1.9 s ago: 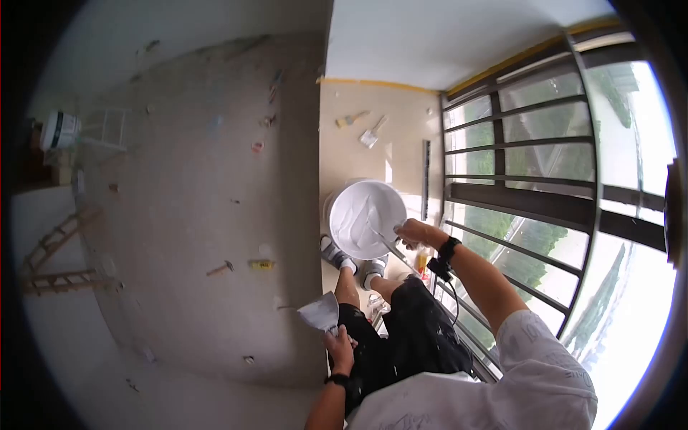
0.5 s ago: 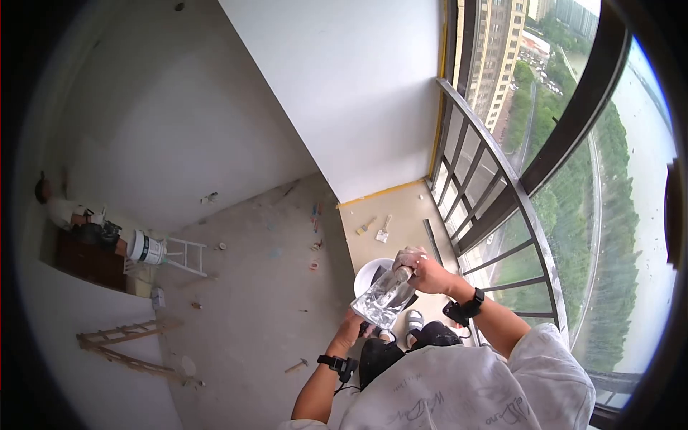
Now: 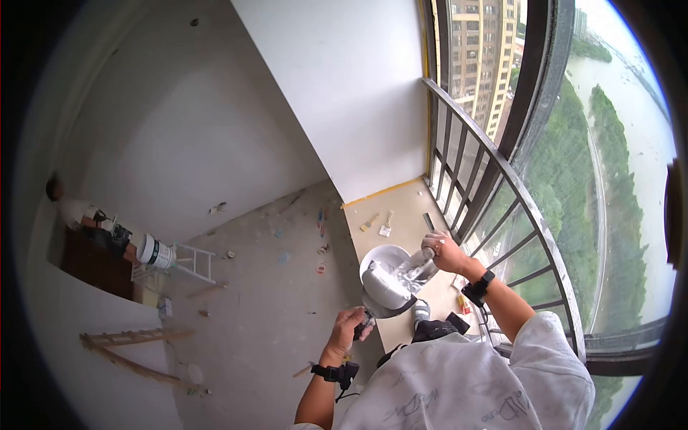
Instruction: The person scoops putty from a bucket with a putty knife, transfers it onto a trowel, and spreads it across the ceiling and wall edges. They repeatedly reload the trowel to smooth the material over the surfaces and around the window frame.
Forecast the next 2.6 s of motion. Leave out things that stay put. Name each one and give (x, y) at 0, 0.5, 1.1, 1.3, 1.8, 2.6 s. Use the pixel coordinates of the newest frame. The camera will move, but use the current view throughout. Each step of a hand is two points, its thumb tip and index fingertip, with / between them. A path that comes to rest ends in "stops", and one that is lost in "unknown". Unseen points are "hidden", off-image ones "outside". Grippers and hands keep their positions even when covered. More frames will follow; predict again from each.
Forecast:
rectangular steel plastering trowel: (415, 269) (437, 415) (390, 393) (418, 377) outside hidden
wide putty knife with black handle: (385, 295) (367, 377) (324, 416) outside outside outside
left hand: (360, 308)/(369, 324) (345, 384)/(352, 397) outside outside outside outside
right hand: (430, 254)/(425, 251) (444, 411)/(441, 398) (399, 401)/(395, 391) (421, 386)/(414, 386) outside unknown

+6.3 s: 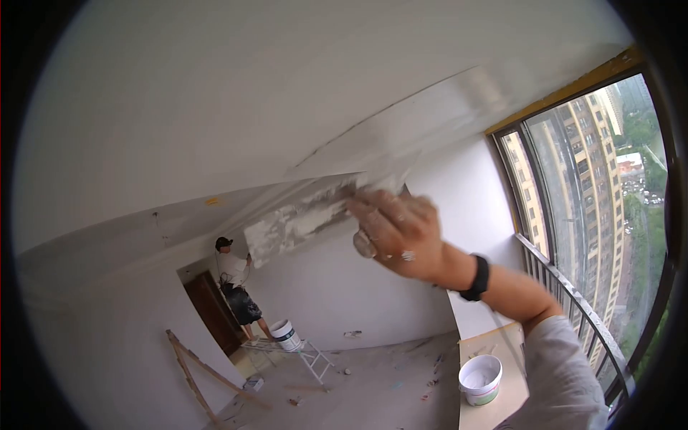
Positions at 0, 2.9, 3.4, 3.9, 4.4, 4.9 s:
rectangular steel plastering trowel: hidden hidden hidden hidden (367, 326) (461, 397)
wide putty knife with black handle: hidden hidden hidden hidden (385, 421) (438, 406)

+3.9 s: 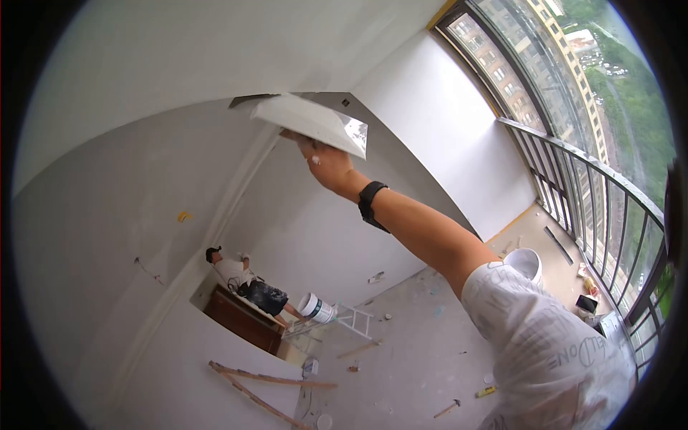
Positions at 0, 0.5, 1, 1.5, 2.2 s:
rectangular steel plastering trowel: hidden (409, 266) (556, 307) (631, 238) (635, 232)
wide putty knife with black handle: hidden (459, 361) (513, 324) (582, 252) (595, 232)

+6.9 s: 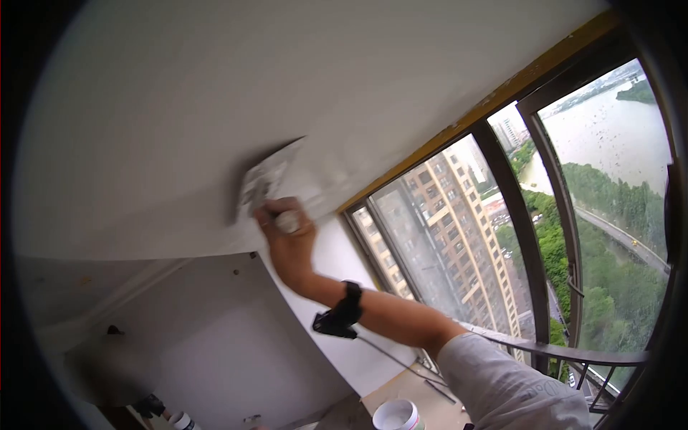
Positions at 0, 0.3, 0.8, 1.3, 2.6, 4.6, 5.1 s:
rectangular steel plastering trowel: hidden (147, 323) (323, 419) (485, 381) (493, 90) hidden hidden
wide putty knife with black handle: hidden (341, 425) (393, 410) (393, 370) (431, 369) hidden hidden

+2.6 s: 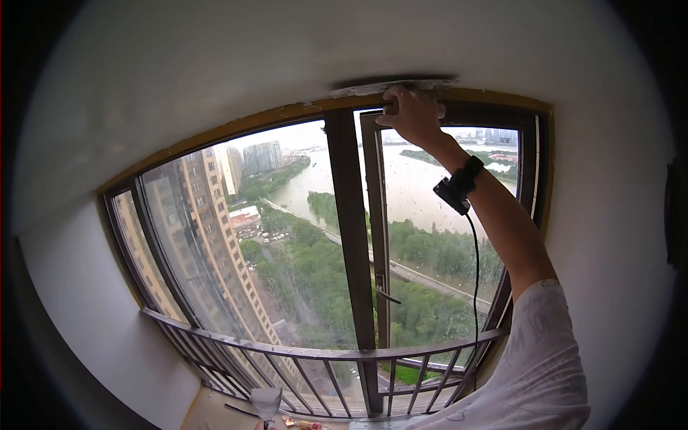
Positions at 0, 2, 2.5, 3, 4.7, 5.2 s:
wide putty knife with black handle: (265, 405) hidden hidden (274, 372) hidden hidden

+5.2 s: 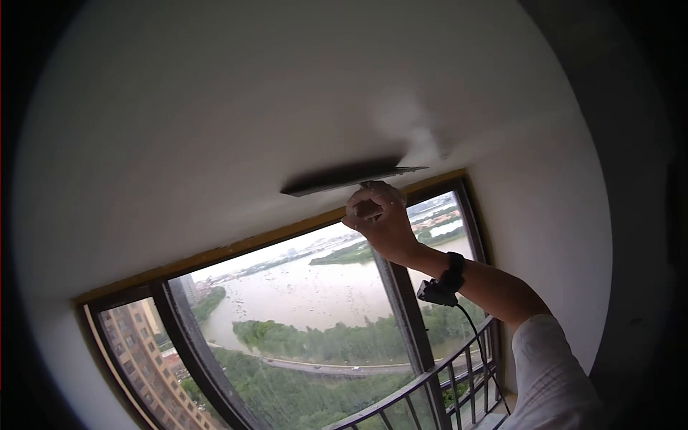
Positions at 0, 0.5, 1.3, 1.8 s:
rectangular steel plastering trowel: hidden hidden (506, 355) (516, 311)
wide putty knife with black handle: hidden hidden (451, 339) (505, 314)

